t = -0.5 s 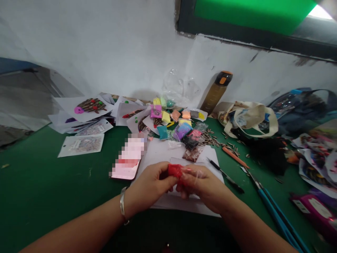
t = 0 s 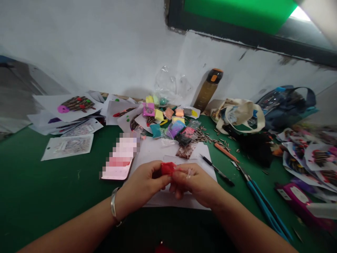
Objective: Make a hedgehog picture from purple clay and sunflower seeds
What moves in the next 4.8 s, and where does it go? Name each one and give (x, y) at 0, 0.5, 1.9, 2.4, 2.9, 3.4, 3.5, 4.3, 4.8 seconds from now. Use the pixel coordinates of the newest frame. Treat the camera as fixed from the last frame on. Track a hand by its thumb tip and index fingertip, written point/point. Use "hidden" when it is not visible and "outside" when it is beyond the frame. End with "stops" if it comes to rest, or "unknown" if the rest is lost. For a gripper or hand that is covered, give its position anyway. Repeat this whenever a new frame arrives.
clear bag of red clay: (170, 169) (171, 169) (168, 161) (170, 166) (166, 159) (168, 161) (169, 162) (164, 149) (157, 151)
left hand: (173, 178)/(171, 179) (172, 174)/(172, 177) (170, 165)/(168, 165) (171, 170)/(170, 171) (170, 164)/(167, 164) (171, 166)/(168, 167) (171, 167)/(168, 169) (166, 153)/(157, 140) (188, 168)/(188, 176)
right hand: (172, 175)/(170, 183) (175, 171)/(170, 179) (183, 163)/(177, 163) (180, 174)/(177, 175) (186, 162)/(181, 161) (183, 160)/(182, 168) (181, 167)/(181, 171) (195, 157)/(193, 150) (185, 173)/(174, 165)

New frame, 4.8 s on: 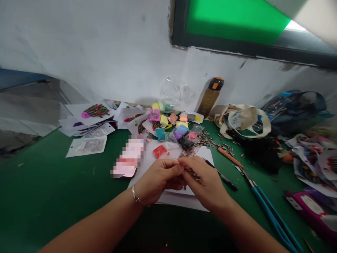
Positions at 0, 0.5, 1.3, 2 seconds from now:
left hand: (187, 166)/(187, 174) (183, 166)/(181, 173) (180, 164)/(178, 174) (180, 165)/(174, 173)
right hand: (185, 170)/(175, 163) (181, 170)/(178, 172) (178, 171)/(177, 177) (184, 166)/(186, 172)

